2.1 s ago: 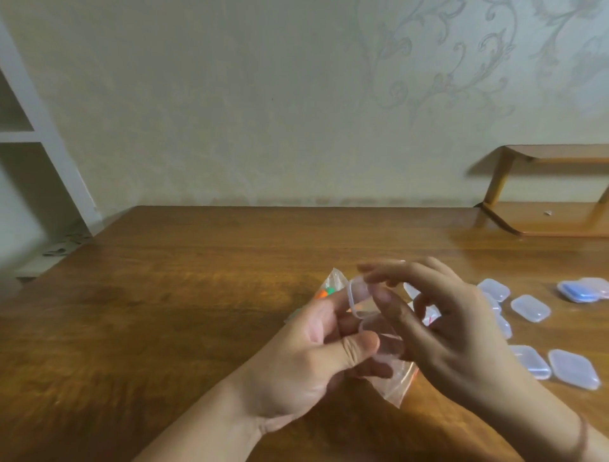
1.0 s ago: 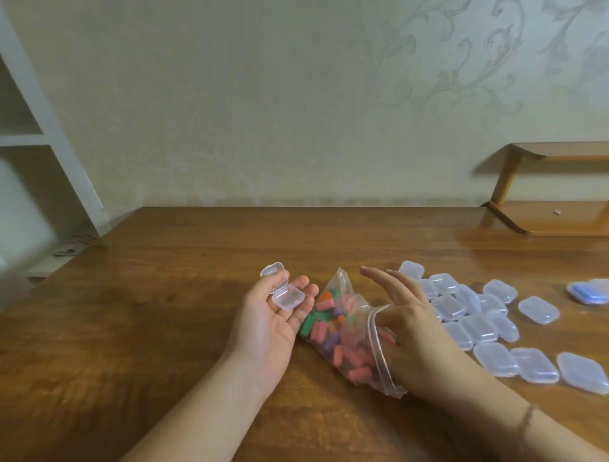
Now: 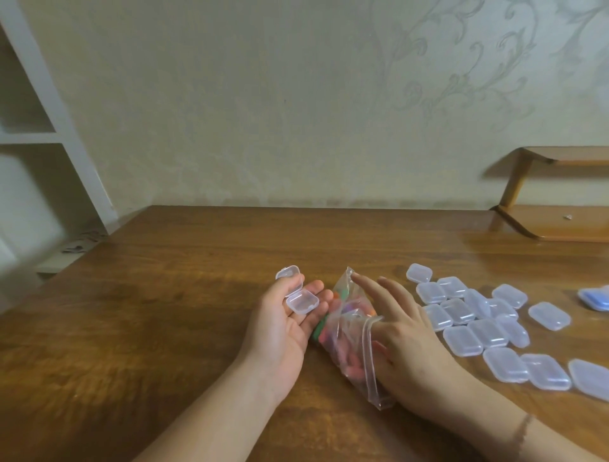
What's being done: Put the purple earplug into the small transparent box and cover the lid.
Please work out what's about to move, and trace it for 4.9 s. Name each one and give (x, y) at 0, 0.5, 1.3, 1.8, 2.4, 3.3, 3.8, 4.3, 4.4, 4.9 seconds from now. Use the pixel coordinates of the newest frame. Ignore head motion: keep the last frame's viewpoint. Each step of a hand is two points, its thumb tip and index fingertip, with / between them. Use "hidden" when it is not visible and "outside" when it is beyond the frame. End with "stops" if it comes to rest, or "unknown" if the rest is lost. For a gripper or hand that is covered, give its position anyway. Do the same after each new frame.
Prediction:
small transparent box: (299, 295) (301, 295) (300, 293) (358, 307) (379, 322) (303, 271) (296, 270) (303, 279) (305, 280) (311, 286)
purple earplug: hidden hidden hidden (439, 293) (382, 336) hidden hidden (305, 290) (305, 293) (309, 297)
clear zip bag of earplugs: (352, 338) (354, 341) (398, 368) (398, 368) (398, 368) (398, 368) (360, 335) (360, 335) (361, 334) (366, 333)
left hand: (304, 273)/(308, 271) (309, 271)/(310, 268) (307, 272)/(312, 270) (351, 280)/(370, 282) (371, 289)/(402, 292) (313, 278)/(311, 245) (323, 277)/(309, 252) (339, 293)/(317, 260) (342, 298)/(317, 260) (342, 306)/(325, 261)
right hand: (358, 342)/(364, 357) (360, 341)/(366, 363) (403, 336)/(403, 342) (449, 293)/(452, 301) (382, 327)/(369, 329) (392, 353)/(380, 353) (365, 341)/(379, 335) (391, 341)/(384, 333) (394, 351)/(404, 341) (366, 354)/(360, 305)

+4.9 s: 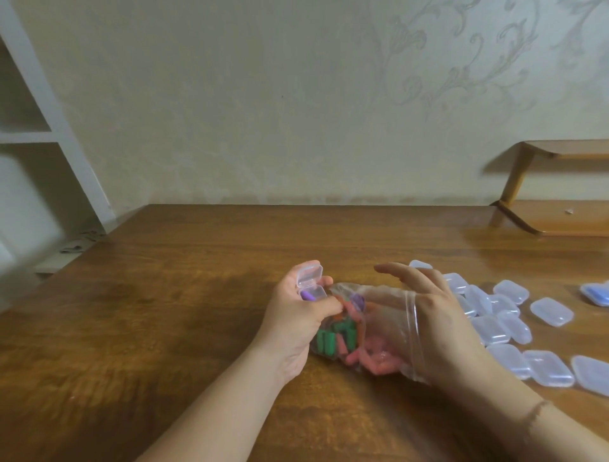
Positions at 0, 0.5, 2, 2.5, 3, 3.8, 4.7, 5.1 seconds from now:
small transparent box: (310, 284) (318, 287) (365, 311) (366, 311) (372, 311) (393, 297) outside outside
purple earplug: (308, 295) (313, 297) (361, 321) (360, 322) (365, 313) (386, 298) outside outside
purple earplug: (357, 302) (359, 313) (384, 306) (373, 315) (378, 311) (403, 294) outside outside
clear zip bag of earplugs: (365, 331) (368, 336) (394, 343) stops
left hand: (341, 304)/(324, 258) (352, 305)/(333, 259) (364, 284)/(391, 278) (361, 285)/(387, 278) (379, 318)/(374, 253) (408, 322)/(394, 268) outside/(601, 260) outside/(604, 280)
right hand: (366, 352)/(359, 302) (364, 343)/(355, 313) (372, 322)/(371, 304) (377, 329)/(367, 304) (399, 299)/(395, 286) (413, 311)/(411, 280) outside outside

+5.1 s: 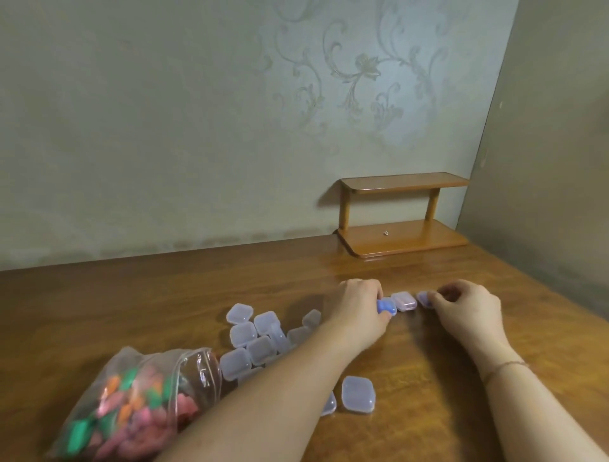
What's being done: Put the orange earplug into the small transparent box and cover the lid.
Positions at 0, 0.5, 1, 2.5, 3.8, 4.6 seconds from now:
small transparent box: (340, 334) (340, 334) (277, 321) (121, 372) (57, 357) (73, 361)
clear zip bag of earplugs: (141, 405) (141, 405) (141, 405) (141, 405) (84, 420) (5, 457)
small box with blue earplugs: (385, 306) hidden hidden (316, 323) stops
left hand: (392, 309)/(382, 295) (308, 274)/(305, 261) (114, 370)/(145, 357) (83, 384)/(133, 356) (65, 338)/(76, 328) (73, 340)/(85, 325)
right hand: (431, 290)/(436, 293) (341, 333)/(332, 300) (249, 341)/(250, 321) (116, 367)/(131, 372) (155, 389)/(168, 400) (191, 383)/(184, 400)

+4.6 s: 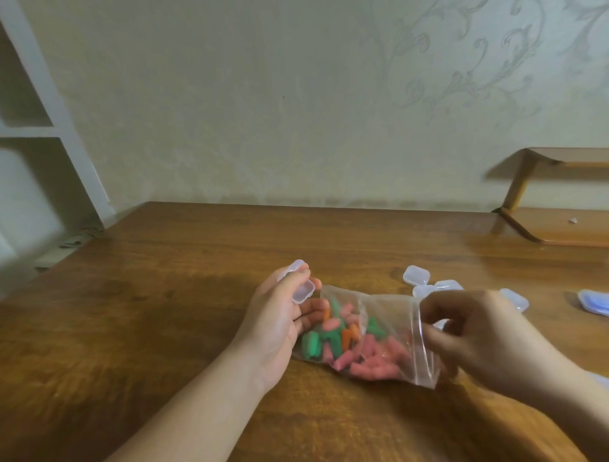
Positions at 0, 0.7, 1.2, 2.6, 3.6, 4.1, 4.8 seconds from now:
small transparent box: (301, 284) (372, 310) (310, 273) (312, 276) (364, 307) (387, 317) (467, 290)
orange earplug: hidden (371, 322) (311, 282) (309, 286) (362, 319) (386, 323) (503, 294)
orange earplug: hidden hidden hidden (438, 297) (374, 312) (397, 317) (520, 294)
left hand: (312, 265)/(312, 256) (372, 285)/(408, 298) (298, 250)/(325, 248) (306, 256)/(328, 253) (354, 279)/(392, 286) (399, 327)/(384, 254) (454, 315)/(437, 271)
right hand: (417, 329)/(420, 343) (374, 334)/(378, 330) (423, 309)/(422, 317) (433, 301)/(419, 298) (413, 294)/(393, 292) (391, 316)/(396, 289) (424, 326)/(440, 295)

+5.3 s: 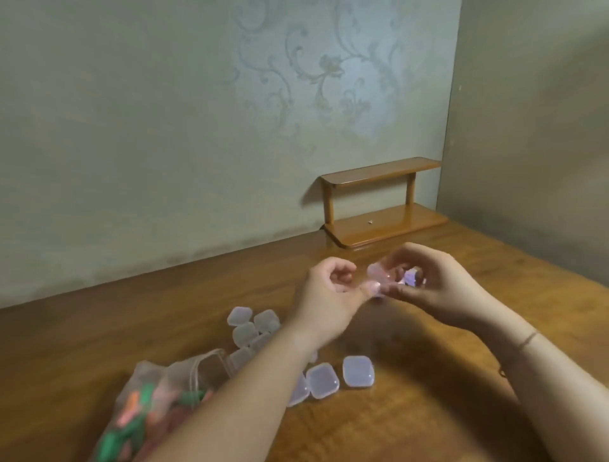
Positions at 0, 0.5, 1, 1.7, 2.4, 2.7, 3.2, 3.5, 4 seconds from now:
small transparent box: (380, 274) (436, 271) (427, 273) (358, 294) stops
orange earplug: (377, 276) (436, 271) (425, 274) (391, 286) (332, 305) (332, 305) hidden hidden hidden
orange earplug: (383, 274) (444, 268) (430, 273) (396, 284) (336, 303) (336, 303) hidden hidden hidden
small transparent box: (246, 370) (246, 370) (246, 370) (246, 370) (246, 370) (214, 345) (145, 381) (156, 390) (141, 389)
left hand: (375, 281)/(361, 267) (387, 296)/(372, 274) (399, 310)/(388, 278) (93, 390)/(99, 369) (164, 373)/(172, 364) (167, 380)/(171, 347) (115, 407)/(158, 364) (147, 415)/(155, 364) (100, 404)/(164, 360)
right hand: (378, 288)/(381, 268) (455, 273)/(436, 257) (431, 267)/(430, 241) (204, 388)/(200, 395) (237, 413)/(226, 372) (202, 371)/(195, 341) (168, 383)/(180, 374) (157, 404)/(160, 370) (141, 408)/(154, 370)

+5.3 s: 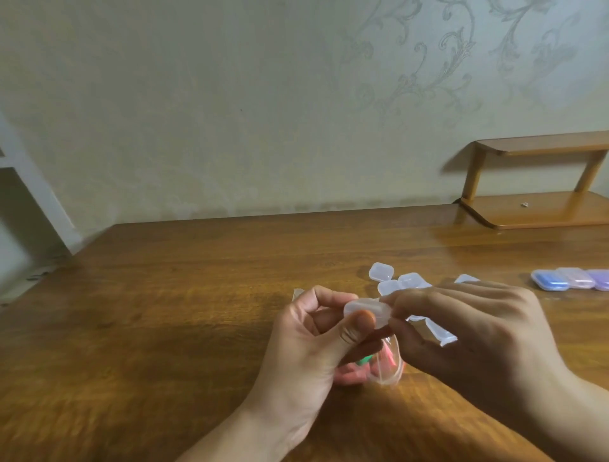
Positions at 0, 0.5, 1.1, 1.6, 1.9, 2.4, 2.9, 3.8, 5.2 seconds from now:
small transparent box: (367, 313) (385, 327) (255, 279) (261, 285) (265, 293) (263, 290) (302, 287) (314, 298) (326, 303)
orange earplug: hidden hidden hidden hidden hidden hidden (373, 271) (309, 304) (324, 313)
clear zip bag of earplugs: (369, 362) (369, 362) (369, 362) (320, 344) (316, 346) (321, 344) (333, 356) stops
left hand: (392, 340)/(370, 305) (414, 358)/(386, 308) (266, 264)/(276, 260) (287, 289)/(282, 274) (270, 268)/(282, 273) (265, 260)/(283, 273) (281, 263)/(323, 271) (302, 263)/(332, 274) (321, 284)/(349, 275)
right hand: (385, 317)/(384, 308) (399, 310)/(404, 314) (389, 338)/(384, 348) (354, 331)/(344, 328) (339, 335)/(330, 327) (345, 340)/(329, 327) (370, 296)/(384, 285) (397, 299)/(401, 310) (342, 311)/(338, 294)

